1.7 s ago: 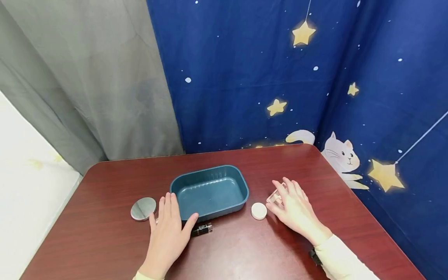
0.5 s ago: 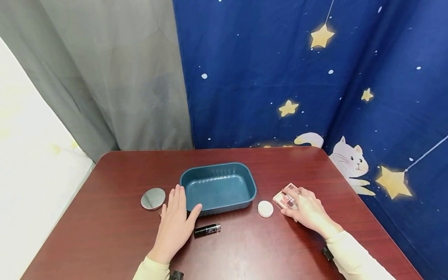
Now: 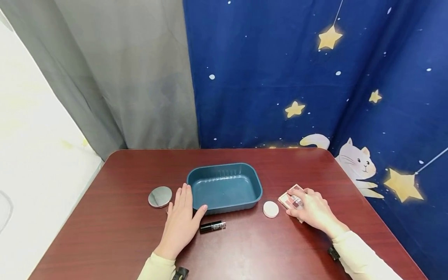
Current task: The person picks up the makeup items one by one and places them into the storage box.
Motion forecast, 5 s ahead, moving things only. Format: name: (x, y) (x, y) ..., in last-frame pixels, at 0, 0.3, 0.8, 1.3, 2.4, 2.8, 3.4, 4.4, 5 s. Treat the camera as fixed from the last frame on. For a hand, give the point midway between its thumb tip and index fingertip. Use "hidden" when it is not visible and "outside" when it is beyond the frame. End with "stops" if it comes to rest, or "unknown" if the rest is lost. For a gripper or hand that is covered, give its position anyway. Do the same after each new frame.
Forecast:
eyeshadow palette: (294, 201) (295, 199) (296, 199) (292, 188) (265, 172) (258, 171) (248, 173) (241, 178) (238, 183)
right hand: (285, 202) (285, 202) (287, 199) (284, 188) (256, 175) (249, 174) (239, 176) (231, 183) (228, 188)

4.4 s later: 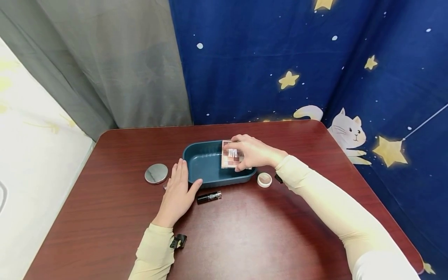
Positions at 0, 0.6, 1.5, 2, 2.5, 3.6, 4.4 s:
eyeshadow palette: (234, 155) (232, 160) (232, 165) stops
right hand: (225, 160) (223, 165) (223, 168) (222, 169) (222, 168) (221, 160) (229, 161)

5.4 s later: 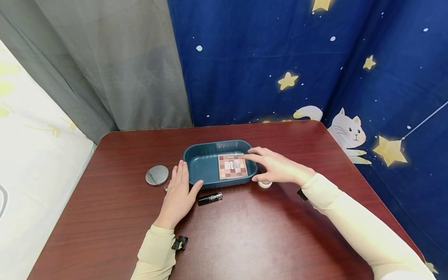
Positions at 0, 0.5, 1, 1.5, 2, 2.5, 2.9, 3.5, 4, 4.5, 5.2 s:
small round white makeup pot: (265, 183) (265, 183) (265, 183) (265, 183) (264, 180) (264, 180) (265, 180) (268, 173) (264, 165) (259, 159) (236, 153)
right hand: (243, 169) (248, 167) (253, 169) (254, 175) (256, 181) (258, 182) (258, 181) (260, 175) (257, 168) (252, 161) (229, 155)

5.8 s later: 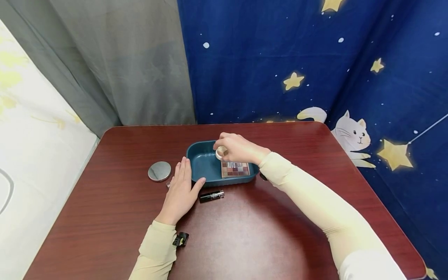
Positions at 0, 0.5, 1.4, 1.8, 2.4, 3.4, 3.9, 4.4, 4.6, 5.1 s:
small round white makeup pot: (222, 152) (212, 157) (200, 159) stops
right hand: (213, 155) (204, 159) (193, 160) (193, 163) (192, 163) (192, 158) (198, 153) (210, 152) (216, 151) (234, 152)

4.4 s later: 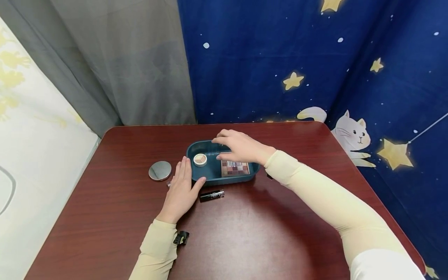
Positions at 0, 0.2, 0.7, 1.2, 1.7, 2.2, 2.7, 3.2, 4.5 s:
right hand: (210, 151) (215, 150) (234, 151) (245, 155) (248, 157) stops

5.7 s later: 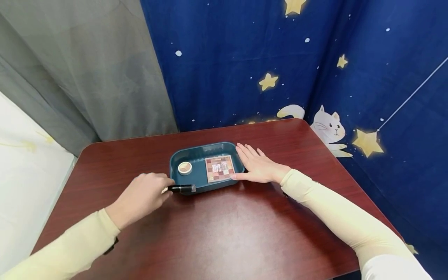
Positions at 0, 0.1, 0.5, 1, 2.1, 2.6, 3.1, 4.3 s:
black lipstick tube: (181, 188) (179, 182) (180, 175) (181, 178) hidden (182, 182) stops
left hand: (167, 191) (166, 184) (168, 174) (174, 170) (181, 176) (180, 173) (175, 164) (150, 185)

